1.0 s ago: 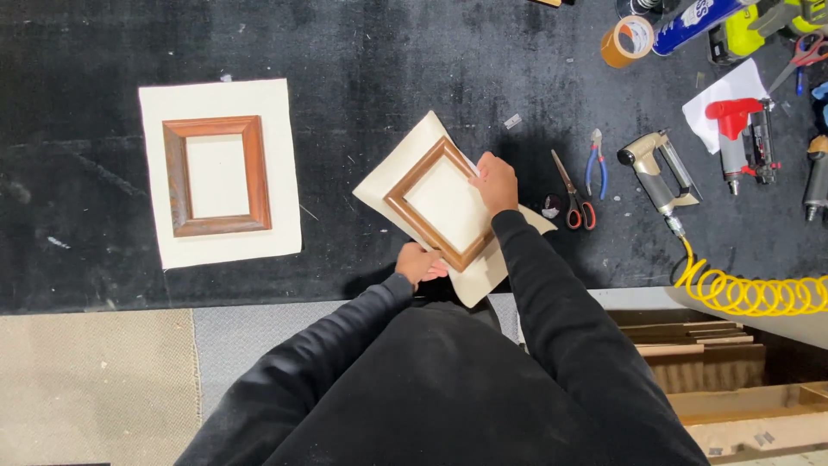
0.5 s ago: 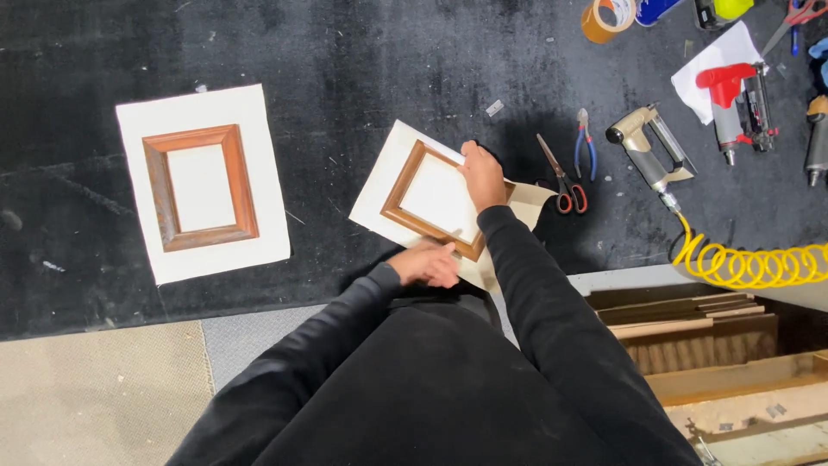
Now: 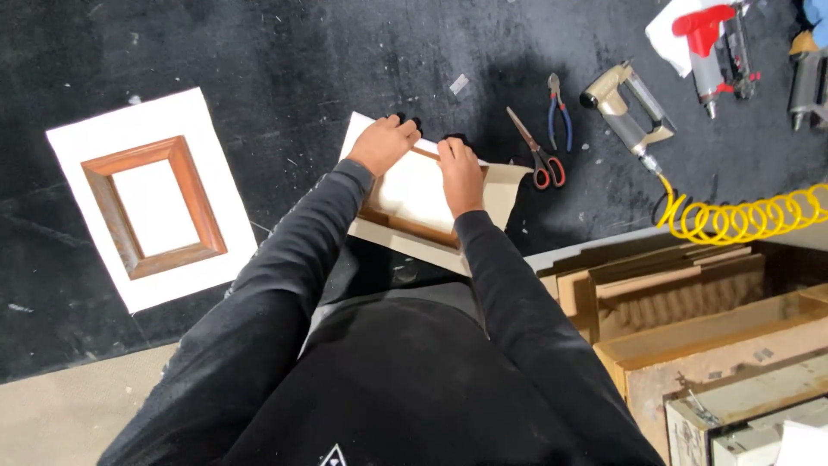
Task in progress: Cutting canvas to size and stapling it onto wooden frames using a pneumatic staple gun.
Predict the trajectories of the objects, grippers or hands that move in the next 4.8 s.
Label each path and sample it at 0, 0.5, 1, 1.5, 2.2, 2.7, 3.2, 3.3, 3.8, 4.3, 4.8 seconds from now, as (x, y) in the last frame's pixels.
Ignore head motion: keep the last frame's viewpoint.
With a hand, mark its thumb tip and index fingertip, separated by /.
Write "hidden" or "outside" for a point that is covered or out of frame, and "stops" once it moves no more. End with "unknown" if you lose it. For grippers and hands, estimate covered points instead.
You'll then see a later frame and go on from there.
small wooden frame: (419, 192) (412, 211) (422, 205) (422, 200) (415, 204) (408, 205) (418, 203) (421, 201) (420, 203) (419, 204) (411, 201)
small white canvas sheet: (424, 194) (417, 213) (423, 208) (423, 203) (419, 204) stops
beige and silver pneumatic staple gun: (626, 110) (626, 110) (626, 110) (622, 106) (457, 171) (440, 171) (471, 174) (490, 176) (498, 166) (490, 163) (487, 164)
left hand: (404, 144)/(411, 137) (389, 187)/(401, 168) (394, 185)/(411, 166) (398, 176)/(410, 161) (396, 179)/(404, 166) (395, 178)/(402, 166) (401, 169)/(406, 163) (416, 161)/(420, 154) (444, 164)/(455, 156) (448, 166)/(455, 158) (362, 173)/(364, 171)
right hand: (437, 163)/(441, 152) (416, 177)/(418, 165) (537, 119)/(533, 108) (616, 128)/(633, 95) (460, 189)/(460, 184) (435, 183)/(439, 191) (456, 189)/(464, 185) (478, 192)/(482, 188) (492, 180)/(494, 180) (484, 176)/(489, 182) (478, 172)/(483, 182)

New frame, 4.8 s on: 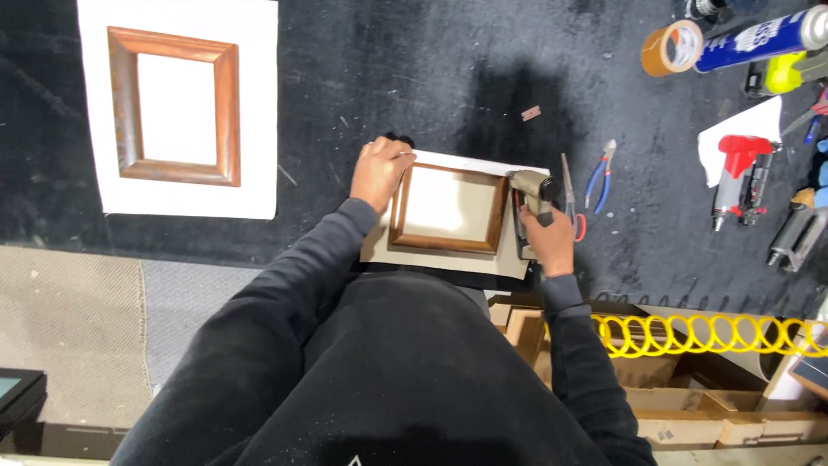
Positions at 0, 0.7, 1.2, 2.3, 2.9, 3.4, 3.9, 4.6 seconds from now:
small white canvas sheet: (452, 211) (449, 208) (447, 211) (449, 200) (445, 196) (443, 196) (446, 195) (451, 192)
beige and silver pneumatic staple gun: (532, 201) (446, 184) (445, 183) (445, 174) (435, 168) (434, 165) (439, 165) (629, 258)
left hand: (412, 162)/(414, 160) (413, 161)/(417, 157) (411, 173)/(412, 168) (415, 237)/(423, 224) (402, 231)/(404, 155) (403, 200)/(402, 140) (402, 195)/(404, 139) (429, 152)/(426, 142)
right hand: (526, 208)/(525, 218) (446, 197)/(452, 190) (444, 196)/(447, 191) (443, 182)/(449, 190) (439, 178)/(440, 185) (438, 176)/(438, 181) (437, 180)/(450, 170) (611, 254)/(636, 255)

